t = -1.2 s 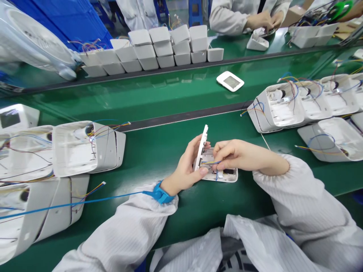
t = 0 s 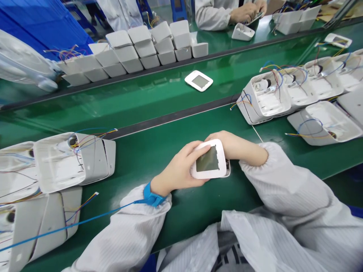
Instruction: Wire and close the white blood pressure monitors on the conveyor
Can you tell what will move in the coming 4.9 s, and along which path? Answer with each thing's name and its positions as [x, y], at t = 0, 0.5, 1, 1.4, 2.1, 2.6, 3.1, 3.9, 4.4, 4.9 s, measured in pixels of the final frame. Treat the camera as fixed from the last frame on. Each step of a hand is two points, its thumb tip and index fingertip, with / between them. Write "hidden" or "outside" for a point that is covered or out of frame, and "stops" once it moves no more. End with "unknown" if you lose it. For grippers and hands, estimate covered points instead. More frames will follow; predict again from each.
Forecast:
white monitor front panel with screen: [209, 159] [211, 162] [191, 146] [195, 148] [195, 150] [200, 154] [203, 155] [218, 164] [217, 173] hidden
white monitor base shell with wires: [222, 170] [219, 171] [210, 171] [209, 173] [211, 174] [216, 172] [218, 172] [219, 172] [217, 177] hidden
white monitor front panel with screen: [199, 81] [199, 81] [199, 81] [199, 81] [199, 81] [199, 81] [199, 81] [199, 81] [199, 81] [93, 110]
left hand: [208, 178]/[213, 146] [211, 188]/[214, 150] [190, 173]/[191, 138] [195, 177]/[196, 139] [196, 178]/[196, 140] [209, 180]/[198, 141] [209, 178]/[203, 143] [219, 185]/[218, 148] [219, 180]/[213, 158] [219, 175]/[215, 158]
right hand: [209, 152]/[208, 153] [201, 139]/[198, 138] [200, 167]/[204, 167] [215, 180]/[212, 177] [206, 164]/[206, 167] [211, 152]/[211, 155] [210, 152]/[208, 154] [199, 134]/[199, 137] [135, 105]/[142, 100] [130, 103]/[131, 104]

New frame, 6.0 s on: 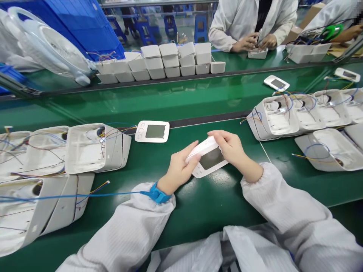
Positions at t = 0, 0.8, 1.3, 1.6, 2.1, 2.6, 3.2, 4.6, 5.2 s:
white monitor front panel with screen: [209, 159] [199, 163] [198, 147] [195, 138] [187, 153] [192, 144] [145, 97] stops
white monitor base shell with wires: [204, 148] [196, 151] [197, 142] [196, 123] [187, 146] [196, 133] [148, 106] stops
white monitor base shell with wires: [330, 150] [330, 150] [330, 150] [330, 150] [330, 150] [330, 150] [330, 150] [230, 162] [217, 157]
left hand: [199, 155]/[198, 141] [199, 154]/[202, 147] [185, 143]/[190, 140] [184, 139]/[186, 132] [200, 152]/[188, 138] [197, 147]/[186, 131] [197, 148]/[196, 138] [201, 153]/[202, 147] [180, 151]/[171, 134]
right hand: [213, 134]/[208, 137] [213, 137]/[209, 137] [212, 135]/[208, 127] [202, 148]/[203, 135] [202, 151]/[197, 140] [211, 137]/[209, 127] [199, 128]/[197, 125] [238, 175]/[235, 175] [218, 196]/[214, 195]

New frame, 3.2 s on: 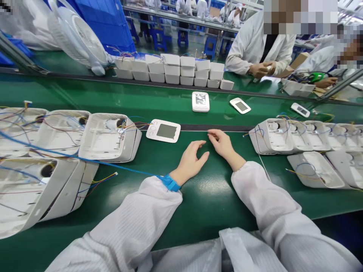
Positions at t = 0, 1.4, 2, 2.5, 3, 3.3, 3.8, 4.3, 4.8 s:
white monitor front panel with screen: [164, 131] [164, 131] [165, 134] [167, 145] [199, 135] [209, 147] [208, 148] [212, 152] [212, 152]
white monitor base shell with wires: [315, 170] [239, 168] [232, 161] stops
left hand: [207, 152]/[206, 143] [211, 156]/[211, 152] [189, 152]/[183, 136] [187, 154]/[170, 138] [202, 147]/[209, 130] [202, 140]/[218, 142] [205, 145]/[219, 149] [216, 158]/[218, 146] [217, 158]/[219, 148]
right hand: [209, 134]/[207, 131] [242, 181]/[239, 181] [224, 198]/[219, 197] [219, 189]/[219, 192] [228, 150]/[226, 151] [223, 148]/[222, 145] [224, 147]/[222, 150] [221, 152]/[224, 155] [220, 151]/[221, 155]

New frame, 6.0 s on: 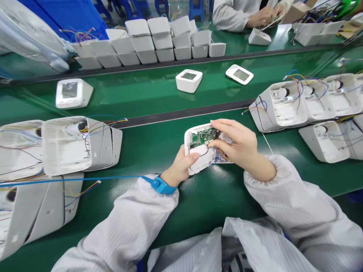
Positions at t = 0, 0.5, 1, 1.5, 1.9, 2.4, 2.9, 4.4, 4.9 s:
white monitor front panel with screen: [201, 147] [201, 147] [200, 147] [200, 147] [207, 131] [201, 132] [198, 134] [202, 133] [202, 132]
left hand: [202, 152]/[210, 139] [202, 151]/[210, 141] [201, 150]/[210, 144] [200, 148]/[209, 142] [192, 138]/[201, 125] [210, 154]/[203, 120] [205, 158]/[202, 122] [210, 153]/[208, 126] [211, 153]/[206, 124]
right hand: [207, 139]/[207, 125] [207, 138]/[207, 124] [207, 139]/[207, 124] [205, 137]/[205, 122] [214, 138]/[211, 143] [219, 139]/[219, 142] [207, 138]/[208, 139] [209, 134]/[209, 138] [217, 144]/[212, 146]

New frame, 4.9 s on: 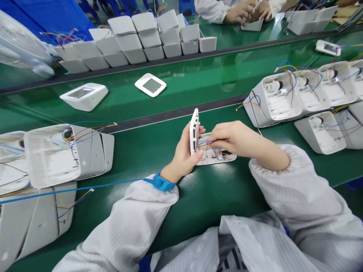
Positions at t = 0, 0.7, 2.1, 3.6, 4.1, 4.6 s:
white monitor front panel with screen: [194, 132] [219, 146] [204, 147] [167, 87] [124, 85] [124, 85]
white monitor base shell with wires: [216, 151] [223, 154] [202, 133] [179, 97] [130, 93] [130, 93]
white monitor front panel with screen: [150, 85] [150, 85] [150, 85] [150, 85] [8, 111] [39, 107]
left hand: [203, 153]/[198, 123] [214, 166]/[222, 135] [200, 135]/[203, 130] [192, 165]/[193, 154] unknown
right hand: [210, 144]/[206, 146] [218, 134]/[212, 135] [212, 119]/[207, 119] [182, 76]/[184, 81] [76, 123]/[71, 114] [106, 95]/[109, 78]

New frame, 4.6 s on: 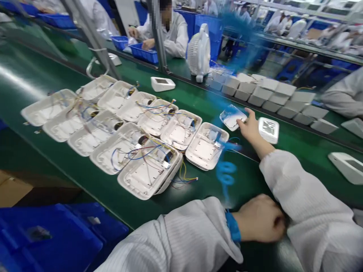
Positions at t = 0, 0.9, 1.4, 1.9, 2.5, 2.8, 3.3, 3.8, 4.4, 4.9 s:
white monitor front panel with screen: [233, 118] [237, 193] [230, 178] [234, 193] [235, 183] [235, 189] [234, 188] [231, 185] [235, 196] [237, 200]
left hand: [289, 233]/[288, 232] [329, 231]/[325, 230] [309, 212]/[312, 209] [336, 255]/[333, 243] [322, 241]/[321, 220] [328, 252]/[323, 232] [334, 254]/[322, 227] [322, 242]/[317, 226] [326, 258]/[312, 228] [328, 260]/[315, 233]
right hand: [237, 119]/[244, 110] outside outside outside [352, 255]/[347, 253] [327, 227]/[321, 222] [328, 227]/[324, 229] [326, 230]/[318, 234] [332, 242]/[328, 253] [335, 245]/[335, 220]

